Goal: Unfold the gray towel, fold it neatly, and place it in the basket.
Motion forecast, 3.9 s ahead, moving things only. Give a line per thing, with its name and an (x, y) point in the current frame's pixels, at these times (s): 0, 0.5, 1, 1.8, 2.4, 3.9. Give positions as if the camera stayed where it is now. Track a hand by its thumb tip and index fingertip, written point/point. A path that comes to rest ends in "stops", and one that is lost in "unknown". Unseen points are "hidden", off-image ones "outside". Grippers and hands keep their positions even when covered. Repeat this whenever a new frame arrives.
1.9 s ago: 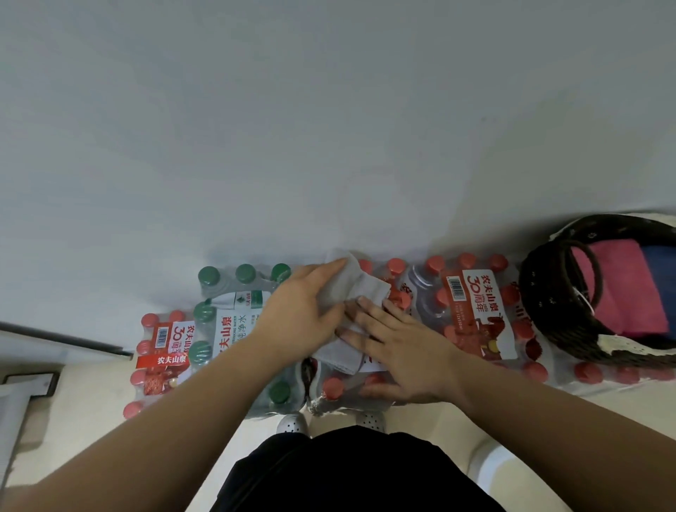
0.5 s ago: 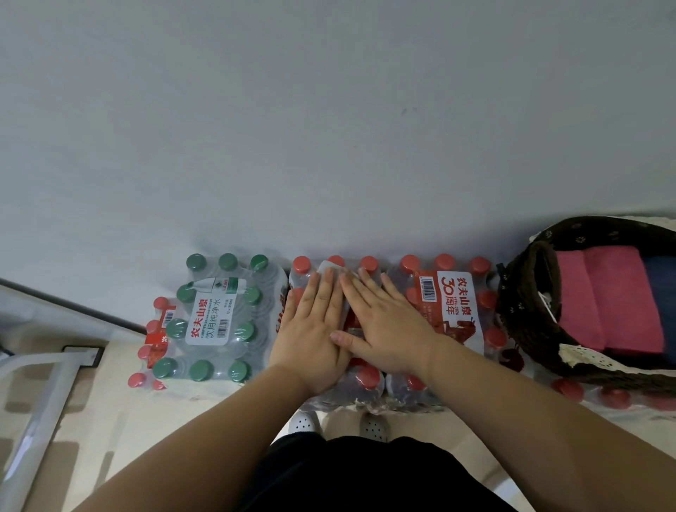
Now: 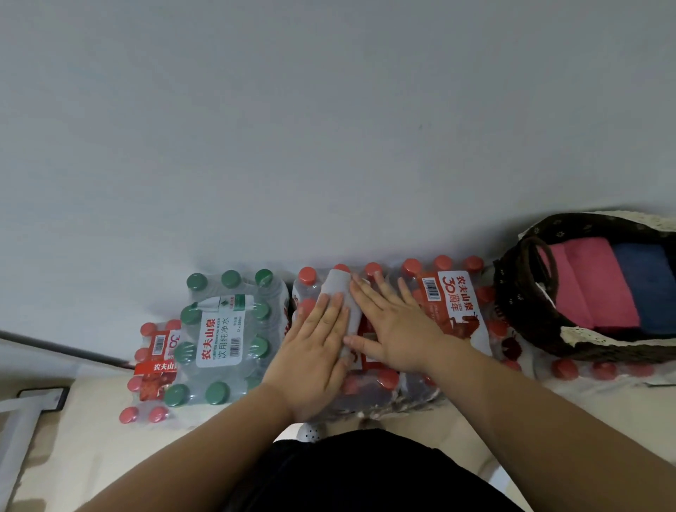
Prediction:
gray towel: (340, 306) (343, 319) (356, 312) (620, 275) (550, 278) (547, 283)
left hand: (349, 349)/(346, 304) (349, 342)/(349, 289) (359, 329)/(364, 280) (660, 287)/(624, 233) (576, 313)/(554, 259) (578, 312)/(555, 239)
right hand: (346, 335)/(351, 278) (339, 340)/(353, 289) (359, 320)/(369, 281) (642, 251)/(653, 212) (568, 267)/(563, 238) (550, 300)/(535, 248)

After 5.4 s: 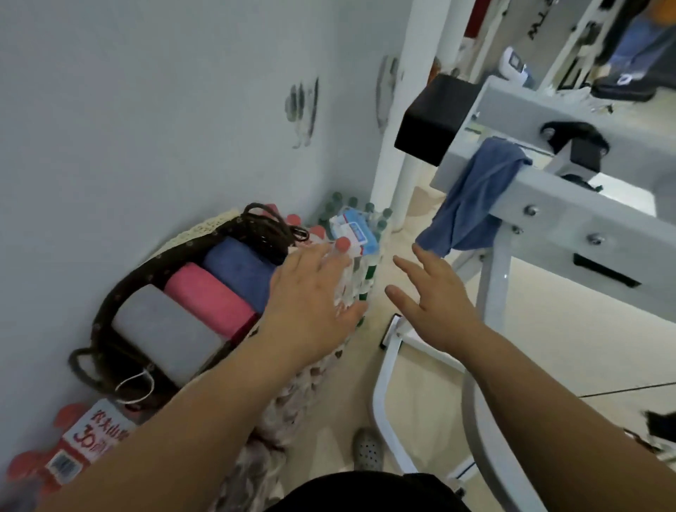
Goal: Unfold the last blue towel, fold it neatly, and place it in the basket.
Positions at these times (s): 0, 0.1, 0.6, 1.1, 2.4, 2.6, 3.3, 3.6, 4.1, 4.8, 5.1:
blue towel: (473, 195) (473, 195) (483, 185) (482, 198) outside outside outside outside outside outside outside
left hand: (364, 300)/(345, 256) (400, 286)/(381, 248) (480, 197)/(468, 195) (448, 255)/(443, 258) outside outside outside outside outside outside outside
right hand: (388, 283)/(396, 255) (418, 275)/(427, 248) (491, 228)/(509, 192) (476, 236)/(494, 215) outside outside outside outside (29, 458)/(54, 440) outside/(52, 461) outside/(75, 434)

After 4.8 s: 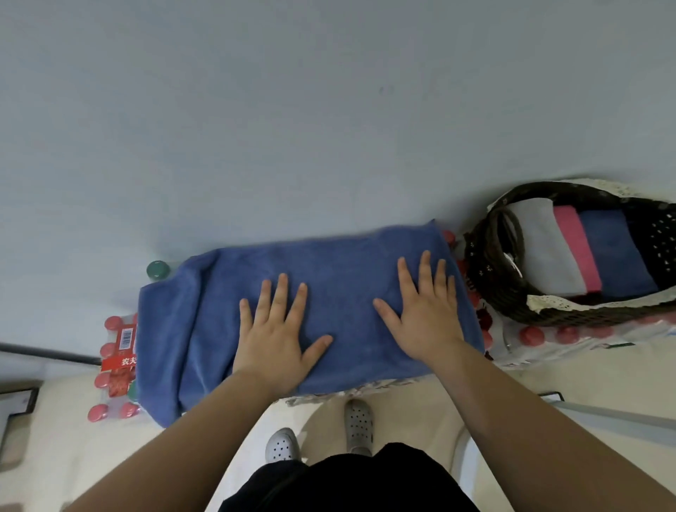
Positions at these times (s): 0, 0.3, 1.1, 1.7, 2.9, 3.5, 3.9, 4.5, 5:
blue towel: (322, 308) (333, 309) (346, 301) (299, 319) (241, 323) (230, 326) (225, 329) (290, 308) (338, 303)
left hand: (329, 334)/(302, 282) (340, 314)/(315, 263) (159, 363)/(154, 374) (111, 334)/(118, 329) (128, 360)/(118, 358) (81, 397)/(90, 388) (79, 410)/(90, 376) (319, 383)/(322, 344) (382, 356)/(379, 325)
right hand: (379, 299)/(405, 258) (389, 294)/(423, 255) (249, 326)/(251, 279) (243, 324)/(255, 280) (100, 275)/(119, 297) (68, 260)/(106, 249) (96, 249)/(96, 253) (283, 213)/(275, 206) (346, 262)/(352, 242)

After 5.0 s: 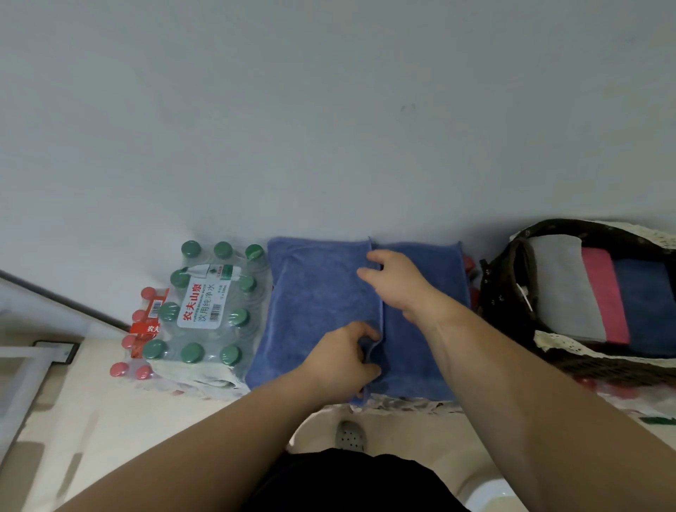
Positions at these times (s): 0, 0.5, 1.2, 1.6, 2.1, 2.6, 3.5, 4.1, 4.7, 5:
blue towel: (343, 306) (367, 306) (373, 297) (369, 300) (289, 303) (209, 301) (230, 305) (231, 309) (231, 307) (223, 302)
left hand: (375, 364)/(378, 334) (445, 364)/(443, 338) (283, 360)/(265, 364) (277, 373)/(263, 380) (191, 370)/(190, 364) (107, 366)/(111, 361) (282, 346)/(258, 349) (282, 371)/(267, 367) (263, 375)/(265, 366) (253, 366)/(251, 363)
right hand: (358, 269)/(368, 252) (407, 247)/(422, 238) (264, 283)/(276, 259) (261, 283)/(290, 266) (183, 274)/(223, 233) (108, 288)/(144, 248) (291, 290)/(315, 253) (280, 286)/(293, 255) (282, 282)/(295, 257) (280, 249)/(287, 221)

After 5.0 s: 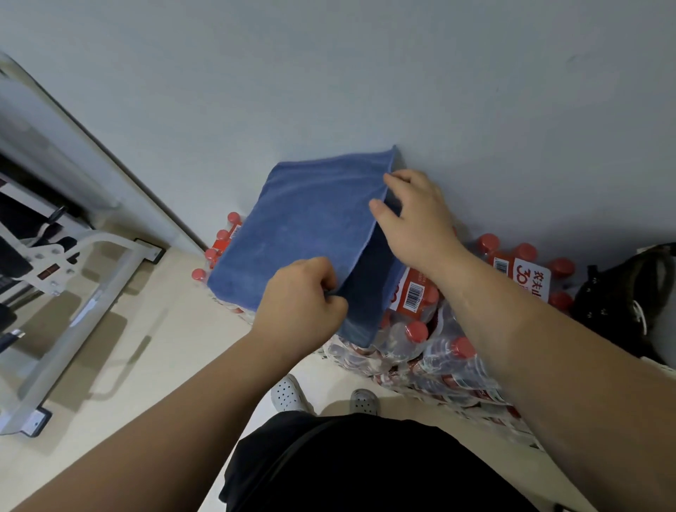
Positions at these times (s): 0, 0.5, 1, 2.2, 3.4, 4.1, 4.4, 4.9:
blue towel: (312, 232) (320, 252) (326, 250) (303, 263) (314, 279) (315, 279) (317, 276) (328, 236)
left hand: (324, 297)/(324, 294) (358, 332)/(359, 335) (371, 338)/(372, 340) (260, 311)/(262, 253) (272, 252)/(278, 234) (270, 223)/(271, 219) (277, 214)/(274, 211) (284, 129)/(289, 134)
right hand: (375, 197)/(388, 172) (389, 259)/(406, 231) (396, 260)/(421, 237) (316, 295)/(355, 256) (369, 272)/(377, 263) (389, 257)/(390, 256) (394, 257)/(392, 252) (446, 205)/(435, 189)

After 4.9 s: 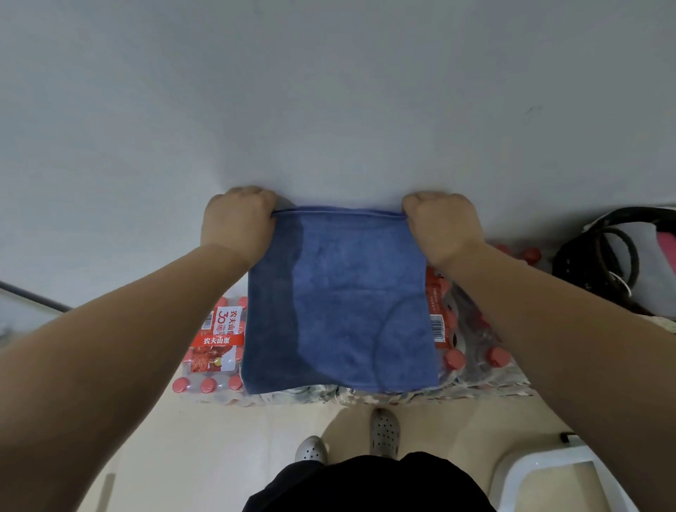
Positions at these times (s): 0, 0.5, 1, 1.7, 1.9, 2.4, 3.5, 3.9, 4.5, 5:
blue towel: (341, 301) (341, 335) (339, 341) (339, 339) (345, 331) (348, 319) (354, 308) (353, 308) (407, 304) (411, 296)
left hand: (260, 210)/(264, 213) (240, 315)/(247, 315) (251, 378)/(253, 377) (317, 343)/(292, 294) (325, 333)/(296, 283) (326, 320)/(297, 272) (303, 315)/(281, 278) (289, 314)/(278, 273) (381, 299)/(383, 238) (444, 305)/(438, 272)
right hand: (435, 236)/(425, 226) (428, 315)/(422, 310) (423, 380)/(418, 379) (364, 326)/(393, 284) (370, 312)/(400, 274) (402, 293)/(402, 278) (330, 312)/(353, 265) (327, 316)/(348, 272) (436, 287)/(435, 265) (453, 286)/(433, 273)

